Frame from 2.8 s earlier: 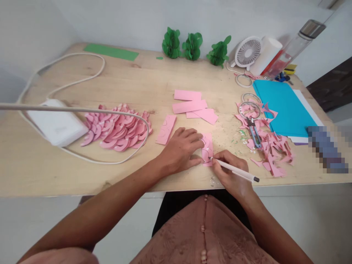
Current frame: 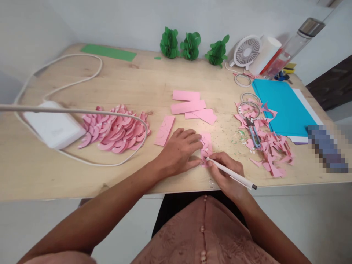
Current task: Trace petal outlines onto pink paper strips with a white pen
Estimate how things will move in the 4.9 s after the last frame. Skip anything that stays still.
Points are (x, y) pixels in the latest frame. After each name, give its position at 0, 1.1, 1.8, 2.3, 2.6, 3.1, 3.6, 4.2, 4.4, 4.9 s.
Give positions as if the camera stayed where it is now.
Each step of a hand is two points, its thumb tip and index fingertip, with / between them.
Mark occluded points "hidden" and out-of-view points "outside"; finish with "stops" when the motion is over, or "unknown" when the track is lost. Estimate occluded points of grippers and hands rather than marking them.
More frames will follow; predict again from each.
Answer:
white pen: (233, 174) (239, 169) (238, 162) (236, 163) (237, 163) (237, 164) (239, 165) (237, 167) stops
left hand: (203, 161)/(201, 152) (202, 160)/(201, 151) (201, 160)/(201, 152) (201, 160)/(201, 152) (202, 160)/(201, 152) (203, 156)/(201, 152) (201, 151)/(201, 148) (202, 148)/(202, 148) stops
right hand: (211, 163)/(209, 163) (216, 159)/(215, 161) (216, 154)/(214, 155) (216, 155)/(214, 156) (216, 154)/(214, 155) (216, 154)/(215, 155) (218, 154)/(216, 154) (220, 153)/(216, 149) stops

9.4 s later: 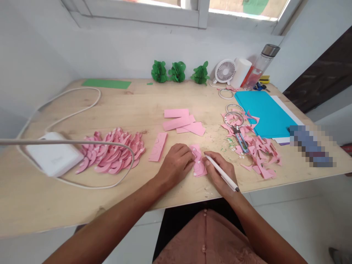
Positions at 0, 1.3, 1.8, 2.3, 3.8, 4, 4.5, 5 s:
white pen: (222, 173) (216, 178) (217, 178) (217, 178) (218, 176) (220, 176) (221, 178) (212, 181)
pink petal template: (197, 161) (196, 161) (196, 161) (197, 161) (188, 166) (186, 163) (183, 160) (181, 161)
left hand: (195, 159)/(194, 163) (194, 160)/(194, 162) (193, 160)/(194, 164) (194, 160)/(195, 164) (183, 156)/(188, 156) (180, 153)/(184, 152) (176, 150)/(178, 149) (175, 150)/(177, 150)
right hand: (208, 162)/(203, 156) (204, 167)/(197, 159) (204, 167)/(197, 158) (204, 166)/(196, 158) (205, 166)/(200, 157) (206, 165)/(201, 156) (208, 165)/(203, 156) (204, 173)/(199, 160)

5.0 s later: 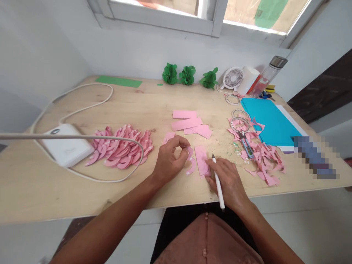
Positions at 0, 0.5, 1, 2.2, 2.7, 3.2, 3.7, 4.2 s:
white pen: (218, 183) (209, 175) (191, 158) (210, 156) (210, 155) (224, 146) (224, 144) (226, 143)
pink petal template: (190, 161) (191, 159) (185, 153) (188, 153) (191, 155) (204, 137) (204, 135) (206, 135)
pink paper strip: (202, 161) (196, 154) (170, 147) (173, 134) stops
left hand: (185, 150)/(188, 150) (184, 149)/(187, 149) (176, 143)/(178, 142) (181, 142)/(182, 142) (186, 145)/(186, 143) (184, 138)/(187, 133) (187, 131)/(188, 129) (187, 130)/(187, 132)
right hand: (210, 174)/(206, 162) (202, 167)/(196, 156) (185, 153)/(182, 148) (190, 153)/(187, 150) (191, 153)/(189, 147) (206, 138)/(206, 132) (208, 136)/(207, 131) (210, 134)/(209, 129)

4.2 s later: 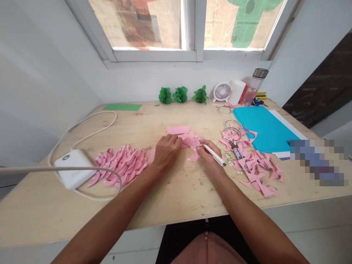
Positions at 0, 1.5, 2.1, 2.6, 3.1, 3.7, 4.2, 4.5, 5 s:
white pen: (214, 155) (201, 167) (200, 168) (199, 167) (199, 169) (199, 168) (198, 167) stops
pink petal template: (194, 148) (193, 165) (193, 167) stops
pink paper strip: (182, 140) (195, 172) stops
left hand: (179, 144)/(179, 146) (187, 173)/(190, 165) (187, 173)/(190, 166) (187, 173)/(190, 165) (187, 173)/(189, 167) (187, 172)/(189, 167) (186, 171)/(189, 166) (186, 171)/(189, 166) (190, 178)/(189, 166)
right hand: (197, 148)/(198, 143) (194, 159)/(192, 157) (195, 160)/(193, 158) stops

